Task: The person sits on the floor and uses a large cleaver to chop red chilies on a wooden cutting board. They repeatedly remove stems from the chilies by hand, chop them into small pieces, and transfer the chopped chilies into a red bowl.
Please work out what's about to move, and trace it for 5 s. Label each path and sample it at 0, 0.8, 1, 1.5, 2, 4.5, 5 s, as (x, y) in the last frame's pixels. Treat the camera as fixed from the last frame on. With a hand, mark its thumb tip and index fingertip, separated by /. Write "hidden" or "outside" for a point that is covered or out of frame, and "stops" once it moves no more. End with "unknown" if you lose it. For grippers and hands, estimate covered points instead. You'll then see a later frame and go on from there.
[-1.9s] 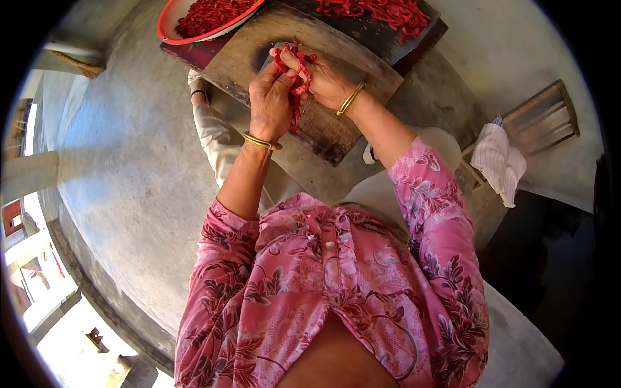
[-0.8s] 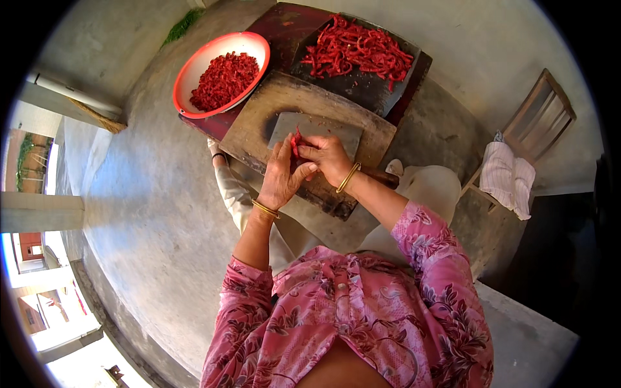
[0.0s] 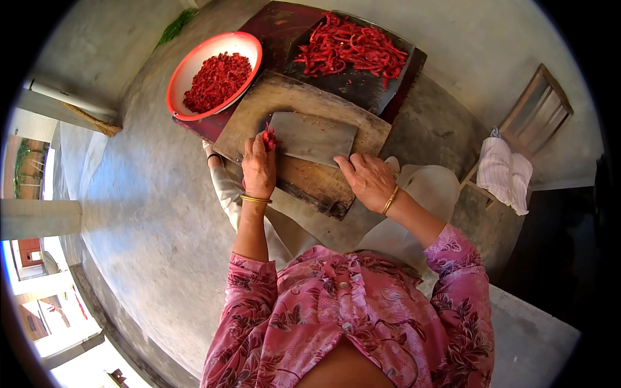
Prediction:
cleaver with wooden handle: (323, 142) (356, 127) (350, 127) (349, 115) (332, 120) (333, 123) (336, 141)
bunch of red chilies: (269, 140) (318, 138) (317, 137) (319, 135) (321, 136) (320, 141) (320, 149)
left hand: (271, 146)/(265, 133) (320, 147)/(316, 126) (319, 144)/(316, 124) (319, 139)/(319, 130) (320, 138)/(320, 132) (318, 148)/(320, 143) (319, 150)/(319, 144)
right hand: (356, 175)/(344, 160) (381, 159)/(388, 163) (377, 158)/(386, 161) (381, 150)/(367, 123) (376, 157)/(350, 120) (366, 156)/(350, 119) (377, 178)/(358, 137)

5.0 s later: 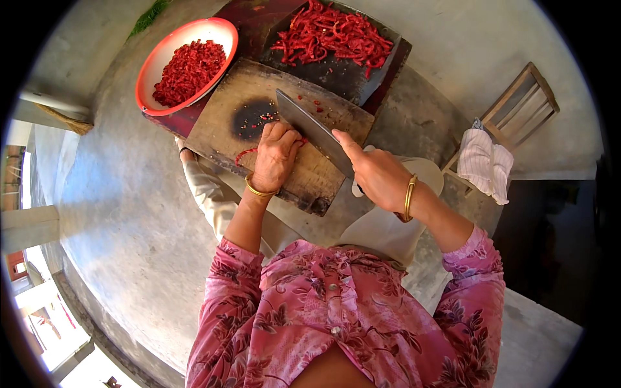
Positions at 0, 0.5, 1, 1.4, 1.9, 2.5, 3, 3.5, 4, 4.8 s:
cleaver with wooden handle: (320, 136) (302, 117) (317, 144) (290, 123) (315, 145) (308, 132) (314, 148) (289, 132) (306, 123) (314, 138)
bunch of red chilies: (300, 142) (301, 141) (298, 148) (297, 151) (295, 150) (296, 151) (294, 156) (297, 147) (300, 139) (298, 145)
left hand: (299, 142)/(299, 136) (296, 151)/(300, 143) (295, 150)/(298, 144) (297, 155)/(299, 147) (293, 154)/(295, 146) (295, 156)/(297, 150) (291, 156)/(292, 151) (291, 156)/(292, 153) (299, 150)/(300, 144) (294, 149)/(295, 143)
right hand: (362, 173)/(342, 129) (336, 149)/(318, 108) (364, 184)/(341, 139) (336, 164)/(312, 125) (360, 183)/(338, 139) (344, 160)/(329, 122) (360, 187)/(337, 146) (334, 167)/(312, 126) (344, 156)/(327, 116) (362, 175)/(339, 136)

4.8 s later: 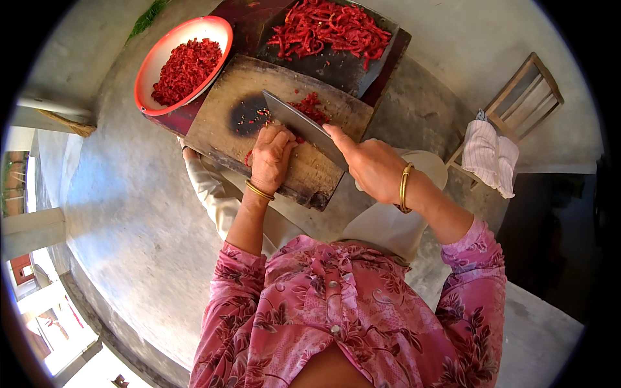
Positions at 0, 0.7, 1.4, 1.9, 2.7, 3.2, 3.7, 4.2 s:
cleaver with wooden handle: (310, 131) (303, 125) (278, 113) (306, 138) (300, 127) (284, 133) (302, 123) (300, 132)
bunch of red chilies: (296, 139) (292, 136) (290, 137) (287, 138) (287, 138) (304, 117) (305, 106) (304, 112)
left hand: (292, 143)/(292, 137) (288, 145)/(291, 140) (287, 150)/(292, 144) (284, 149)/(286, 144) (287, 153)/(290, 149) (288, 156)/(291, 152) (293, 144)/(296, 139) (292, 149)/(293, 145)
right hand: (361, 167)/(336, 129) (348, 161)/(327, 120) (325, 151)/(301, 111) (358, 173)/(333, 136) (343, 160)/(323, 122) (340, 170)/(310, 130) (348, 157)/(327, 115) (353, 170)/(329, 131)

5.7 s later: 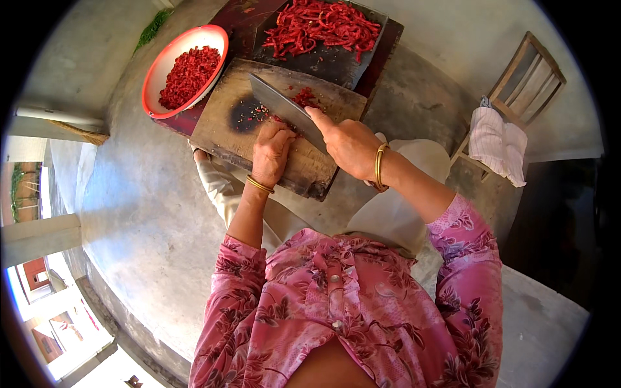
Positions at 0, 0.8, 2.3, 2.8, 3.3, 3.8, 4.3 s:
cleaver with wooden handle: (293, 113) (267, 110) (291, 129) (285, 133) (286, 141) (290, 133) (269, 138)
bunch of red chilies: (302, 101) (297, 108) (300, 109) (298, 113) (299, 114) (301, 111) (298, 116)
left hand: (291, 139)/(292, 134) (288, 147)/(290, 143) (285, 150)/(285, 142) (285, 153)/(286, 147) (278, 158)/(277, 150) (273, 163)/(272, 153) (273, 166)/(275, 159)
right hand: (333, 144)/(315, 104) (315, 149)/(291, 112) (335, 158)/(316, 122) (331, 160)/(310, 127) (333, 166)/(312, 133) (332, 162)/(313, 128) (321, 170)/(299, 137)

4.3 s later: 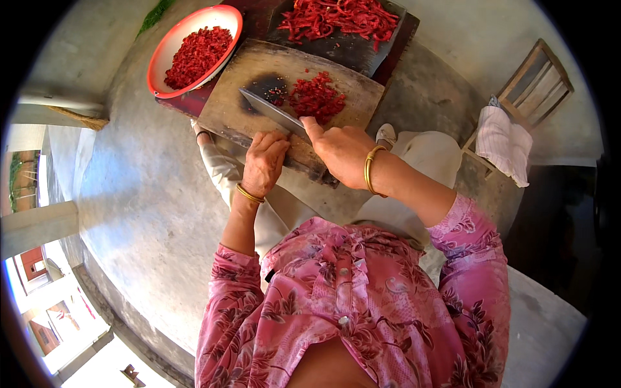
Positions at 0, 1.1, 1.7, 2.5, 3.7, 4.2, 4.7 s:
cleaver with wooden handle: (284, 118) (290, 131) (299, 122) (370, 107) (370, 129) (353, 127) (322, 125)
left hand: (285, 149)/(288, 142) (283, 151)/(285, 144) (287, 145)/(288, 140) (325, 113)/(317, 70) (325, 132)/(332, 80) (324, 132)/(328, 90) (323, 108)/(308, 81)
right hand: (338, 155)/(316, 120) (349, 159)/(323, 129) (342, 153)/(326, 119) (387, 132)/(379, 114) (381, 159)/(375, 143) (367, 155)/(359, 141) (331, 148)/(324, 127)

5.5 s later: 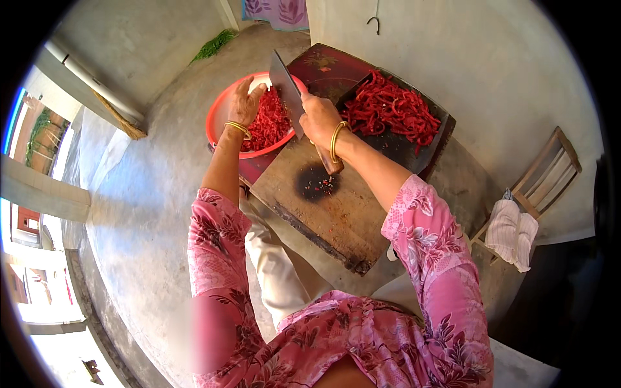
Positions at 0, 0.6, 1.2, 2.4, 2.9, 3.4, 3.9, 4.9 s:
cleaver with wooden handle: (292, 102) (342, 193) (343, 202) (350, 209) stops
few whole red chilies: hidden hidden hidden hidden hidden (384, 160) (386, 169) (379, 185)
left hand: (263, 85)/(251, 77) (274, 139)/(276, 138) (347, 148)/(350, 142) (359, 134)/(363, 130) (355, 123)/(350, 120) (374, 162)/(374, 162) (375, 176)/(381, 168) (374, 176)/(378, 167)
right hand: (308, 110)/(306, 104) (366, 219)/(354, 204) (359, 231)/(356, 221) (378, 188)/(373, 185) (370, 190)/(367, 187) (396, 155)/(380, 160) (388, 169)/(380, 166) (378, 180)/(376, 186)

